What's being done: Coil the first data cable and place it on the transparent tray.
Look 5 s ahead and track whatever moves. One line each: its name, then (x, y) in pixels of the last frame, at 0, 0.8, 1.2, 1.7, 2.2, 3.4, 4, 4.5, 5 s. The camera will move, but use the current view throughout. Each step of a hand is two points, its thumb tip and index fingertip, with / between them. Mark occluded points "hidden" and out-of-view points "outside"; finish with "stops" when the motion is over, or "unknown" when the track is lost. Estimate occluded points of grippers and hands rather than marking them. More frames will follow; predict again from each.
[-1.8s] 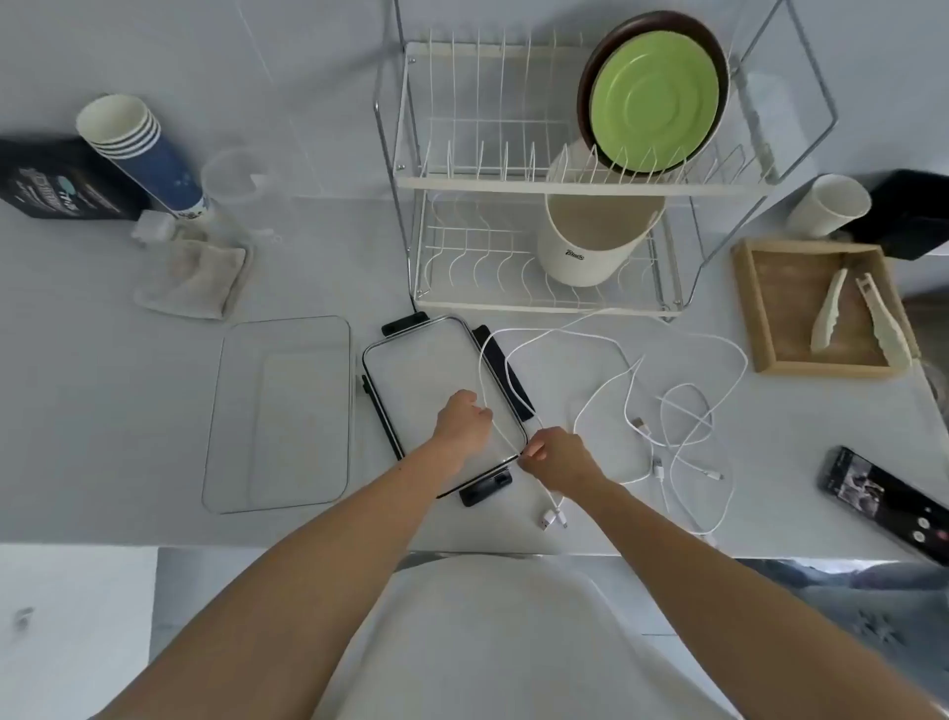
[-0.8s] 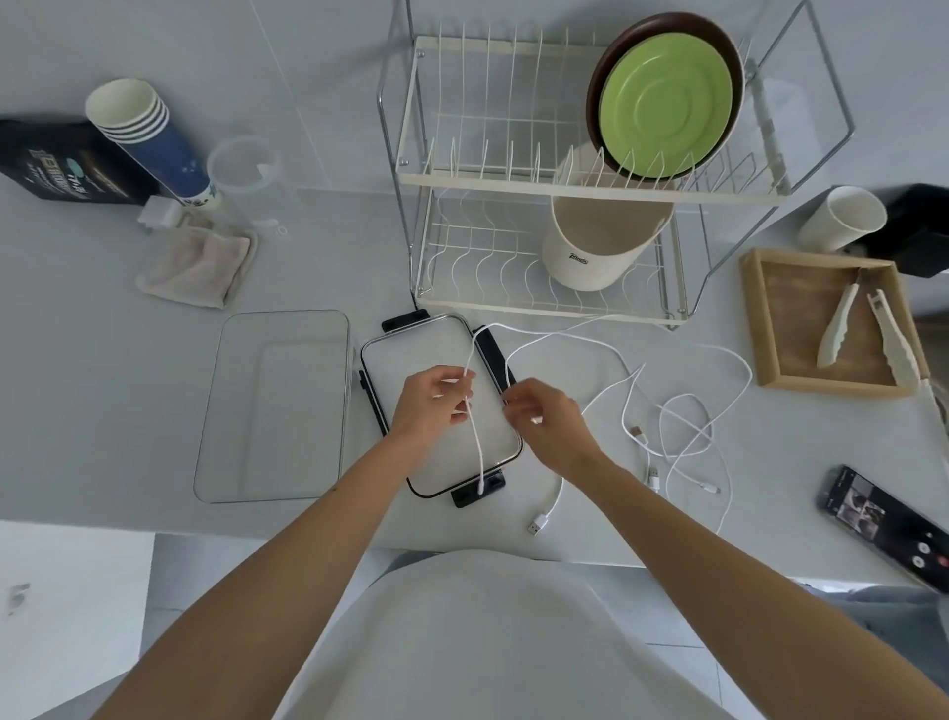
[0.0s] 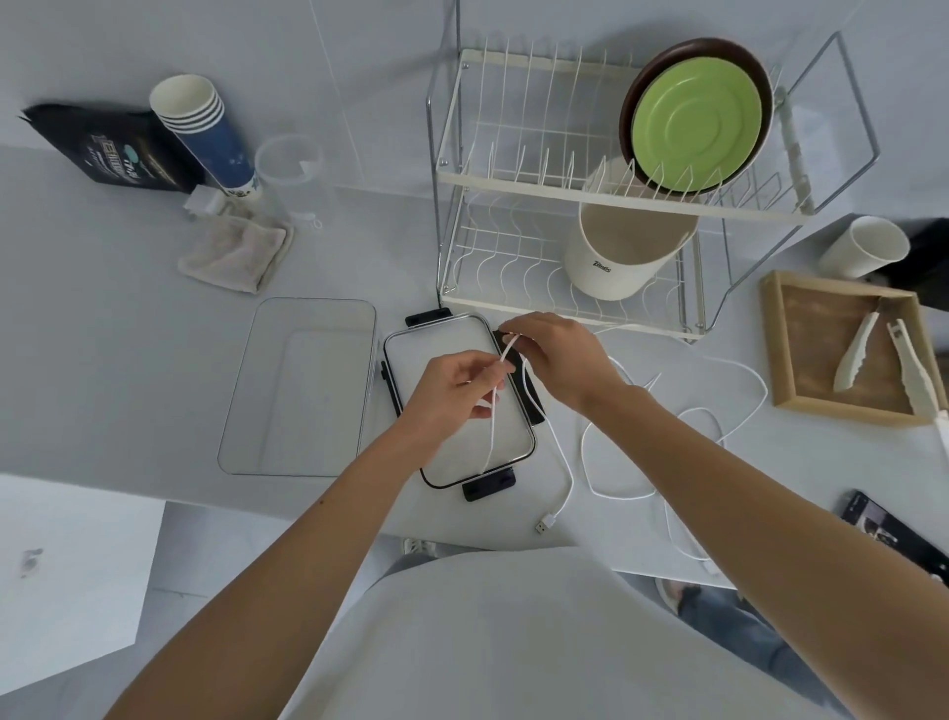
white data cable: (513, 343) (521, 291) (419, 262) (334, 334) (338, 367) (318, 279) (317, 292) (327, 293) (329, 247)
left hand: (503, 364)/(513, 370) (452, 374)/(472, 383) (363, 332)/(381, 354) (290, 273)/(319, 273) (295, 252)/(342, 258) (290, 234)/(350, 251) (276, 209)/(319, 203) (316, 252)/(355, 279) (320, 256)/(376, 289)
right hand: (520, 336)/(504, 330) (531, 298)/(525, 319) (446, 279)/(438, 299) (355, 344)/(356, 348) (338, 371)/(349, 378) (372, 248)/(364, 267) (344, 339)/(340, 346) (340, 270)/(354, 284) (335, 213)/(347, 226)

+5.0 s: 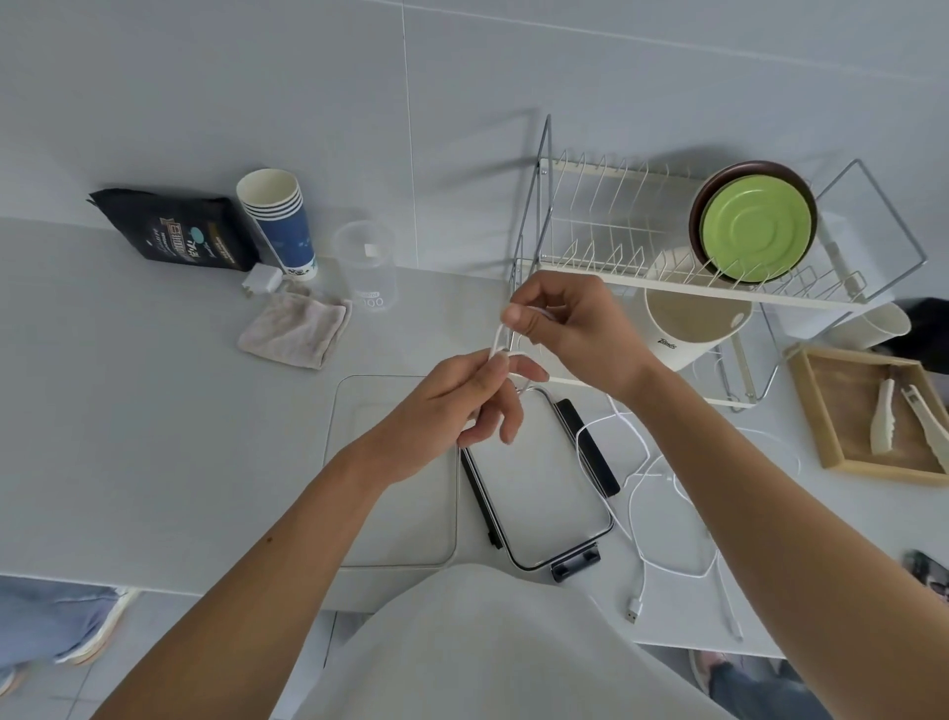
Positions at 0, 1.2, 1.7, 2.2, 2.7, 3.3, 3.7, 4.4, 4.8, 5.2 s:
white data cable: (500, 341) (475, 375) (497, 343) (471, 359) (450, 306) (494, 355) (509, 345) (458, 326) (451, 324) (482, 389)
left hand: (507, 352)/(543, 380) (470, 339)/(492, 342) (503, 342)/(535, 386) (469, 314)/(525, 316) (470, 303)/(482, 273) (490, 337)/(525, 364) (504, 339)/(520, 381) (454, 299)/(490, 290) (463, 316)/(471, 300) (487, 339)/(502, 393)
right hand: (502, 310)/(513, 322) (503, 362)/(510, 378) (498, 305)/(508, 321) (511, 357)/(503, 367) (483, 394)/(477, 401) (516, 326)/(516, 336) (519, 303)/(520, 316) (485, 373)/(475, 388) (475, 403)/(478, 409) (502, 373)/(506, 373)

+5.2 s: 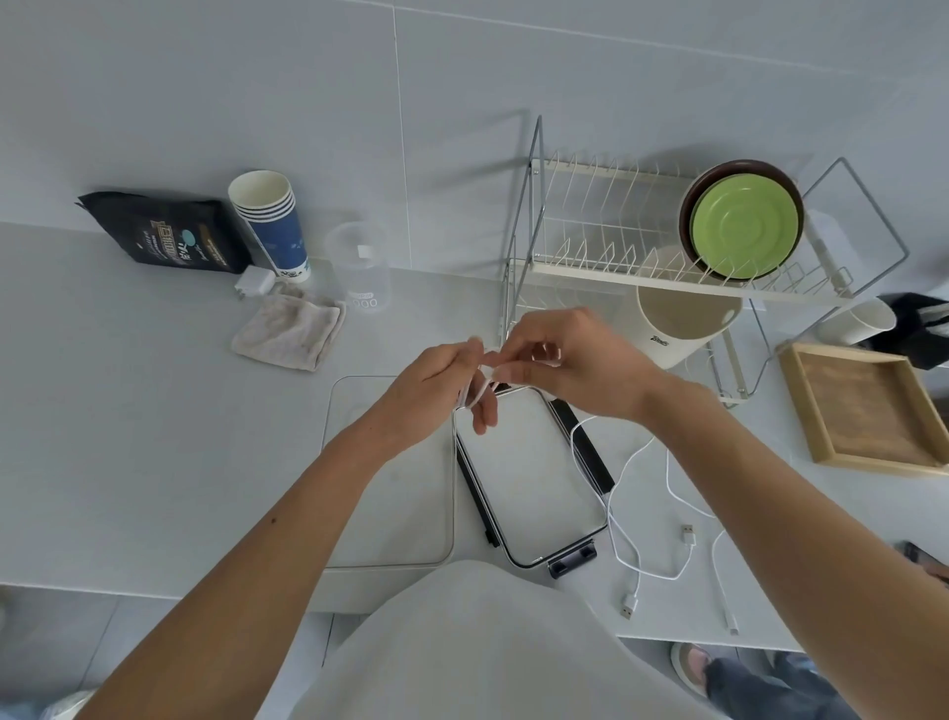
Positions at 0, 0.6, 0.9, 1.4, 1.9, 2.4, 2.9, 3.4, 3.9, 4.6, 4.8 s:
white data cable: (477, 386) (510, 386) (512, 379) (509, 370) (496, 359) (504, 358) (508, 364) (501, 361) (506, 356) (502, 362) (501, 368)
left hand: (482, 336)/(497, 390) (497, 365)/(497, 407) (496, 357)/(503, 392) (491, 340)/(491, 380) (479, 329)/(473, 371) (491, 330)/(488, 370) (496, 335)/(502, 368) (482, 332)/(484, 368) (487, 332)/(486, 371) (492, 336)/(494, 344) (494, 338)/(495, 353)
right hand: (497, 370)/(501, 370) (505, 333)/(512, 348) (507, 321)/(513, 342) (514, 316)/(537, 321) (523, 326)/(525, 306) (514, 359)/(510, 324) (517, 364)/(519, 349) (514, 357)/(518, 333) (512, 365)/(525, 328) (553, 344)/(549, 340) (550, 346)/(544, 344)

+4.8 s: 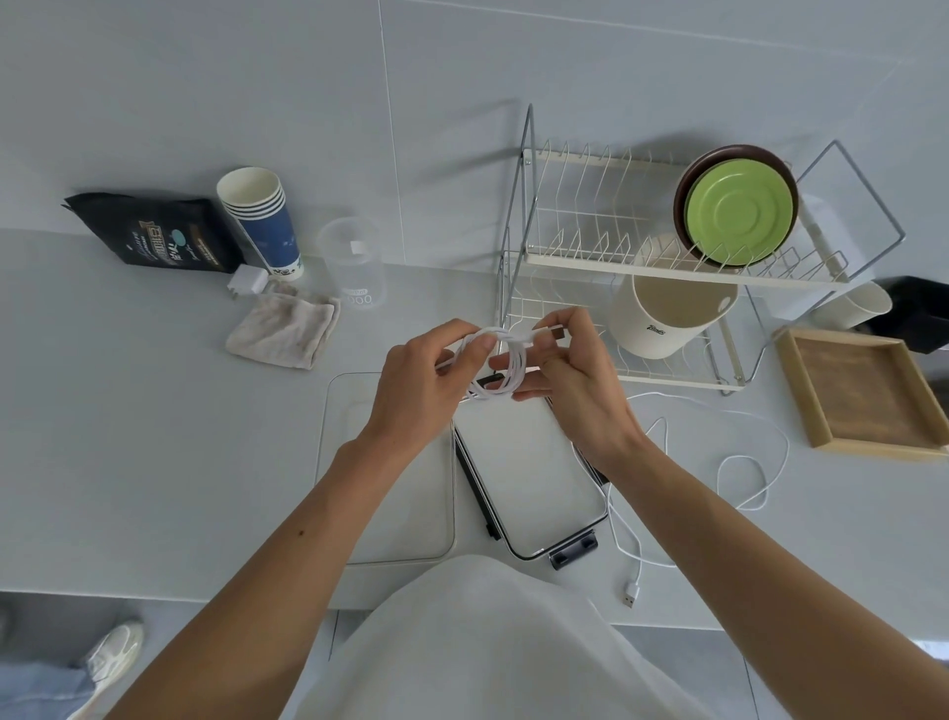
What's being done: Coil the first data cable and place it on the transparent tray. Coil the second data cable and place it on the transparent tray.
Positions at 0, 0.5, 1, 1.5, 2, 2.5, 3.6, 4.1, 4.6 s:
white data cable: (497, 361) (471, 376) (420, 389) (391, 415) (381, 421) (373, 416) (375, 416) (381, 420) (381, 420)
left hand: (489, 331)/(490, 346) (458, 342)/(440, 389) (396, 372)/(407, 384) (375, 420)/(375, 406) (369, 437)/(376, 433) (362, 447)/(372, 415) (364, 434)/(360, 410) (379, 410)/(388, 394) (495, 428)/(497, 405)
right hand: (546, 337)/(539, 335) (514, 350)/(513, 350) (431, 356)/(436, 359) (405, 395)/(396, 394) (397, 408)/(386, 404) (389, 409)/(386, 407) (400, 407)/(412, 399) (433, 392)/(424, 382) (565, 435)/(561, 409)

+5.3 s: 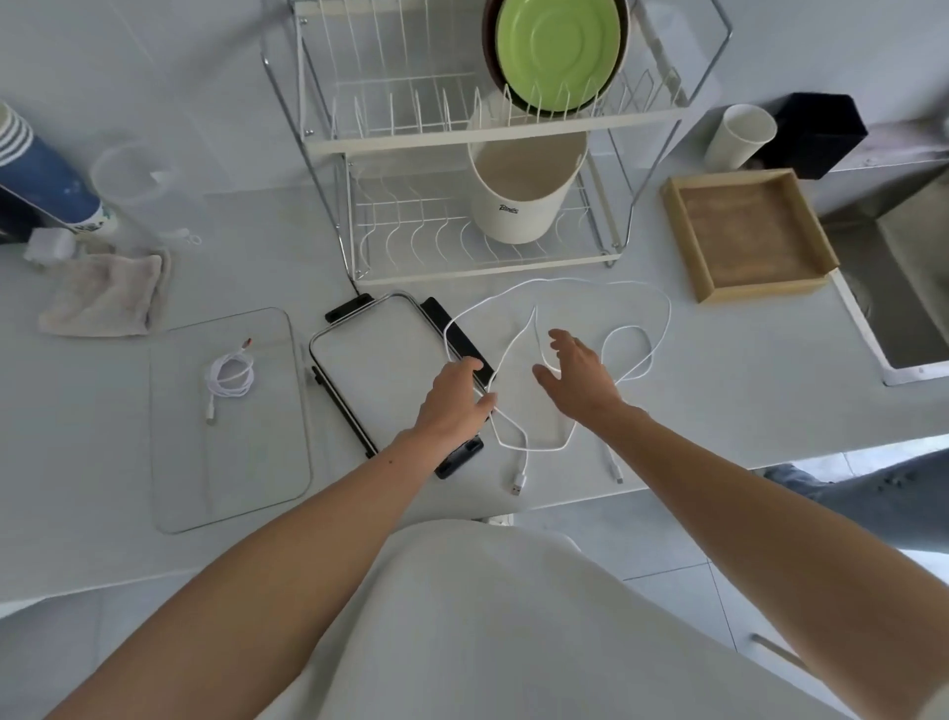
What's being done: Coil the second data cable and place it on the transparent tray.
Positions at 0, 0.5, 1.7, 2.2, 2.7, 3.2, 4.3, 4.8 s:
white data cable: (500, 364) (509, 384) (472, 271) (382, 288) (385, 210) (428, 364) (290, 245) (248, 304)
left hand: (494, 395)/(480, 368) (499, 399)/(494, 400) (413, 298)/(419, 316) (347, 281)/(360, 313) (290, 302)/(313, 330) (273, 280)/(302, 311) (290, 324)/(305, 302) (231, 282)/(260, 239)
right hand: (537, 368)/(552, 338) (539, 362)/(529, 361) (491, 274)/(542, 202) (397, 288)/(403, 284) (431, 217)/(415, 213) (329, 270)/(325, 261) (332, 212)/(335, 230) (299, 347)/(307, 355)

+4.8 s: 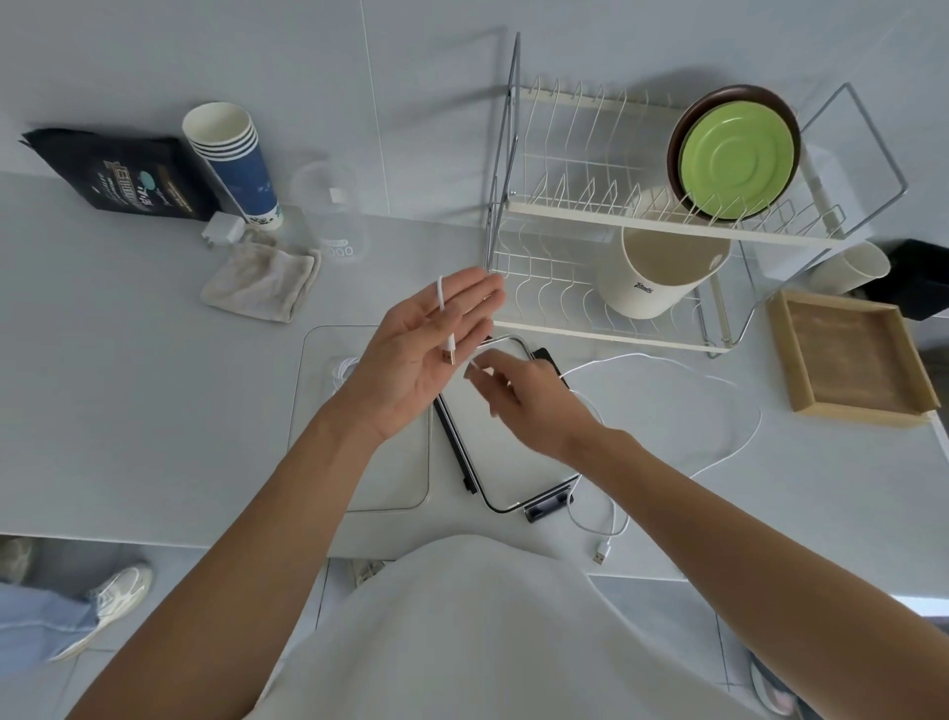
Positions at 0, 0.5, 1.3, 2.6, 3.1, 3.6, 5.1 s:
white data cable: (448, 327) (496, 367) (465, 351) (509, 345) (465, 336) (468, 316) (482, 354)
left hand: (463, 309)/(485, 278) (471, 346)/(492, 333) (482, 331)/(522, 325) (514, 366)/(518, 406) (468, 290)/(504, 309) (458, 276)/(477, 257) (483, 302)/(529, 335)
right hand: (476, 373)/(475, 381) (507, 369)/(512, 382) (509, 336)/(507, 354) (518, 312)/(523, 336) (488, 348)/(482, 370) (485, 358)/(476, 363) (512, 339)/(507, 356)

